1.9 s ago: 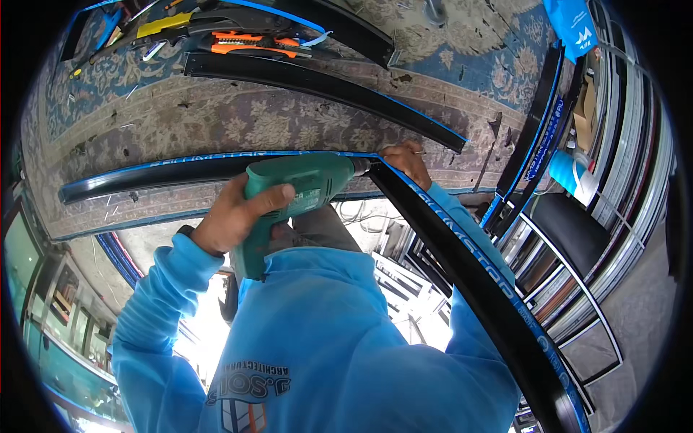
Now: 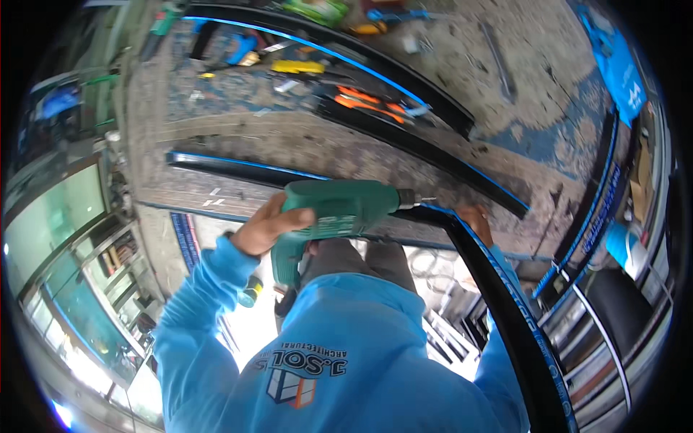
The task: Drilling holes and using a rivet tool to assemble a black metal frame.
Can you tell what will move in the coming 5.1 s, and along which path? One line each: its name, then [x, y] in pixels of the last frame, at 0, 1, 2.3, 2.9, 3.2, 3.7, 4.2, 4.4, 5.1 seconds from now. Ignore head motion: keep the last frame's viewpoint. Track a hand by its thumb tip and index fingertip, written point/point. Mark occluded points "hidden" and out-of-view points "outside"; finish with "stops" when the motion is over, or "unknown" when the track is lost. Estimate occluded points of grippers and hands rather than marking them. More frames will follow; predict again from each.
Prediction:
green electric drill: [330, 211] [152, 122] stops
L-shaped black metal frame: [449, 219] [465, 248] [449, 220] stops
long black metal bar: [352, 49] [294, 32] [305, 30] stops
left hand: [319, 220]/[342, 204] [195, 108]/[179, 86] [336, 204]/[354, 179] outside outside outside outside outside [441, 99]/[439, 92]
right hand: [454, 225]/[455, 216] [432, 116]/[446, 94] [547, 241]/[547, 222] [475, 172]/[480, 154] [461, 175]/[467, 155] [451, 185]/[459, 162] [455, 179]/[464, 160] [459, 172]/[469, 156] [473, 138]/[473, 130]

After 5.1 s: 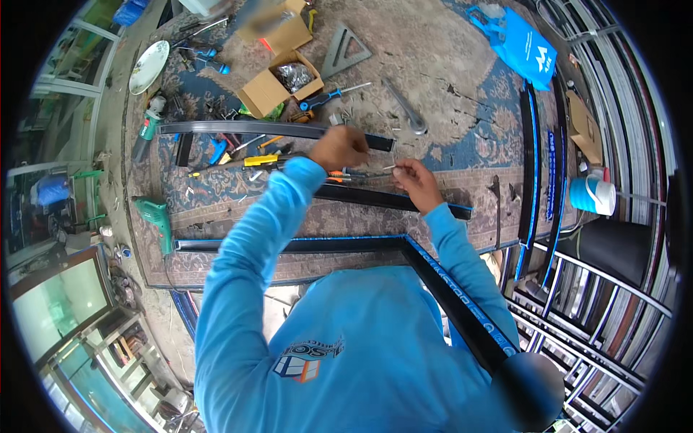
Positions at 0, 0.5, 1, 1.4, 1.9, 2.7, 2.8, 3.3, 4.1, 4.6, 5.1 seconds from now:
rivet tool with yellow grip: [277, 159] [277, 159] [284, 175] [321, 197] [346, 203] [321, 205] [316, 215] [343, 250] [360, 259] [375, 265] [376, 258]
small silver rivet: [390, 167] [390, 179] [384, 178] [375, 176] [355, 173] [340, 192] hidden hidden hidden hidden hidden
left hand: [362, 155]/[360, 150] [306, 170]/[309, 151] [295, 184]/[290, 170] [315, 217]/[312, 194] [350, 226]/[333, 199] [339, 212]/[329, 186] [335, 225]/[328, 200] [360, 258]/[349, 242] [372, 258]/[360, 250] [386, 266]/[374, 258] [387, 258]/[374, 257]
right hand: [397, 174]/[397, 167] [394, 179]/[393, 174] [404, 173]/[407, 173] [405, 162]/[405, 155] [363, 171]/[366, 155] [396, 195]/[390, 174] [417, 222]/[413, 199] [407, 241]/[405, 231] [404, 251]/[406, 237] [407, 249]/[407, 235] [409, 242]/[406, 229]

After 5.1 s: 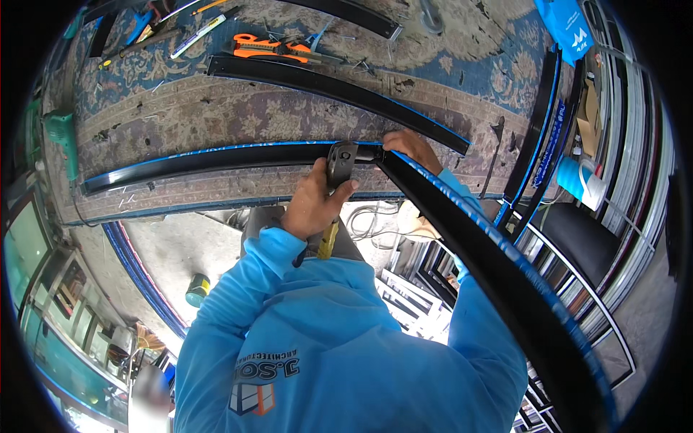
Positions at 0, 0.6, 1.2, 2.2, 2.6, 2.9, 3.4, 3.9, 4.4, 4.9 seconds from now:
rivet tool with yellow grip: [339, 180] [353, 186] [354, 182] [362, 181] [361, 185] [353, 182] [358, 184] [355, 183] stops
left hand: [355, 183]/[335, 178] [367, 189]/[346, 181] [366, 182]/[349, 176] [374, 186]/[355, 179] [386, 200]/[377, 200] [357, 221]/[345, 219] [379, 211]/[370, 216] [374, 216]/[371, 221] [361, 218]/[360, 217] [339, 228]/[335, 228]

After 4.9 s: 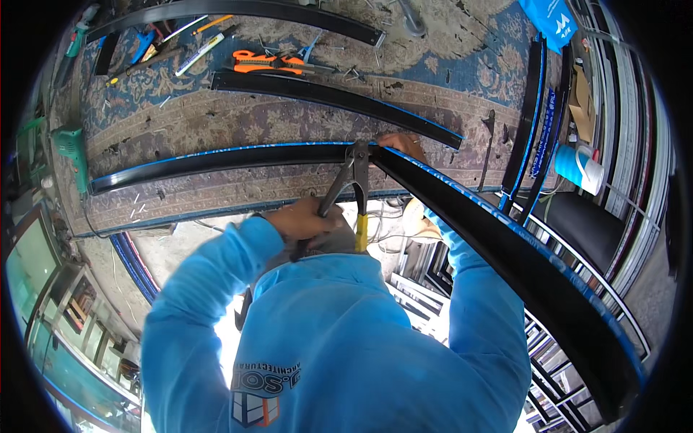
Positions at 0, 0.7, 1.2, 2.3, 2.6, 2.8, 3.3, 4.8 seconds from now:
green electric drill: [70, 146] [70, 146] [70, 146] [73, 138] [45, 182] [86, 197] [265, 163] [269, 143]
rivet tool with yellow grip: [354, 179] [349, 176] [269, 170] [176, 86] stops
L-shaped black metal frame: [375, 152] [374, 151] [377, 152] [358, 164] [354, 161] [354, 160] [358, 156] [358, 155]
left hand: [342, 226]/[338, 227] [353, 224]/[351, 221] [300, 218]/[296, 213] [95, 141]/[69, 140] [53, 198]/[51, 186] [83, 238]/[92, 205] [257, 206]/[267, 171] [272, 157]/[281, 172]
right hand: [376, 160]/[381, 147] [376, 159]/[379, 147] [372, 166]/[378, 145] [365, 177]/[377, 161] [364, 179]/[372, 160] [368, 179]/[371, 160] [374, 174]/[370, 158] [372, 173]/[369, 160]

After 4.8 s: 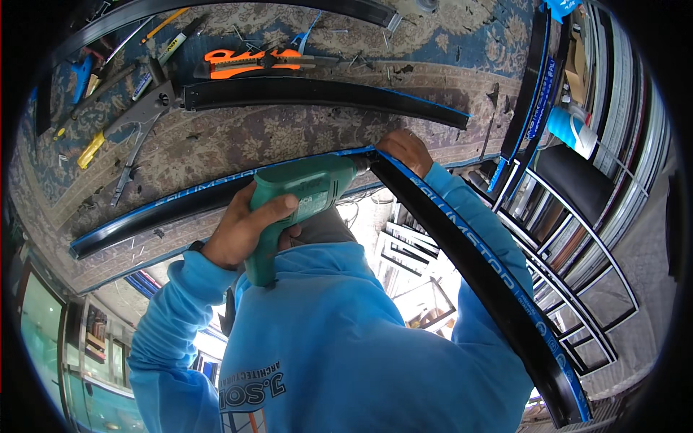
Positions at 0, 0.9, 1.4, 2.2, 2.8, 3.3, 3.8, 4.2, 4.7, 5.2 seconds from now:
green electric drill: [298, 193] [295, 207] [290, 208] [299, 204] [182, 279] [37, 191] stops
rivet tool with yellow grip: [139, 111] [139, 111] [139, 111] [139, 111] [139, 111] [139, 111] [138, 114] [86, 169] [315, 193] [325, 212]
small silver rivet: hidden hidden hidden hidden hidden hidden [370, 58] [370, 55] [373, 135] hidden
left hand: [296, 196]/[299, 194] [297, 201]/[301, 203] [295, 193]/[302, 198] [306, 189]/[311, 194] [163, 315]/[199, 237] [62, 188]/[32, 180] [149, 127]/[128, 114] [112, 193]/[75, 180] [326, 223]/[297, 179] [335, 229]/[301, 181]
right hand: [382, 162]/[379, 150] [381, 163]/[379, 151] [382, 162]/[379, 149] [381, 160]/[380, 151] [376, 157]/[378, 143] [410, 163]/[423, 147] [379, 65]/[378, 57] [381, 60]/[383, 54] [415, 118]/[375, 129] [371, 138]/[367, 136]

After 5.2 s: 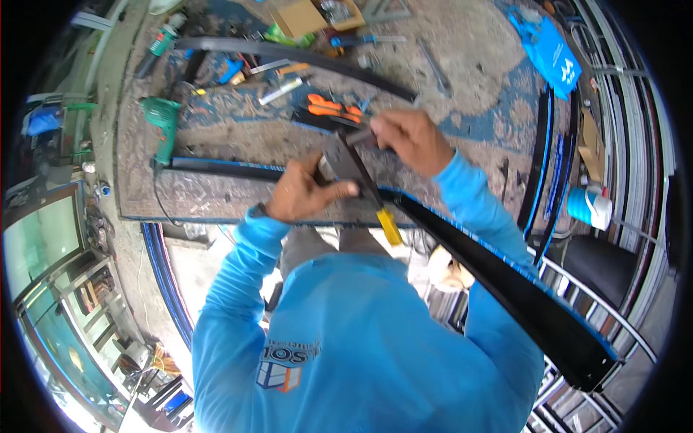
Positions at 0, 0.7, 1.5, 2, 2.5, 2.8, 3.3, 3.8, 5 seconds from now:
rivet tool with yellow grip: [352, 171] [374, 216] [374, 220] [377, 225] [374, 222] [375, 222] [375, 225] [372, 220] [326, 183]
left hand: [355, 187]/[344, 162] [383, 216]/[372, 214] [380, 243]/[371, 241] [385, 252]/[383, 255] [378, 243]/[377, 247] [382, 251]/[374, 251] [383, 254]/[382, 257] [369, 254]/[369, 252] [335, 226]/[332, 221]
right hand: [379, 126]/[381, 136] [397, 206]/[404, 192] [395, 207]/[404, 196] [396, 206]/[403, 196] [395, 209]/[402, 196] [398, 205]/[402, 198] [398, 205]/[400, 198] stops

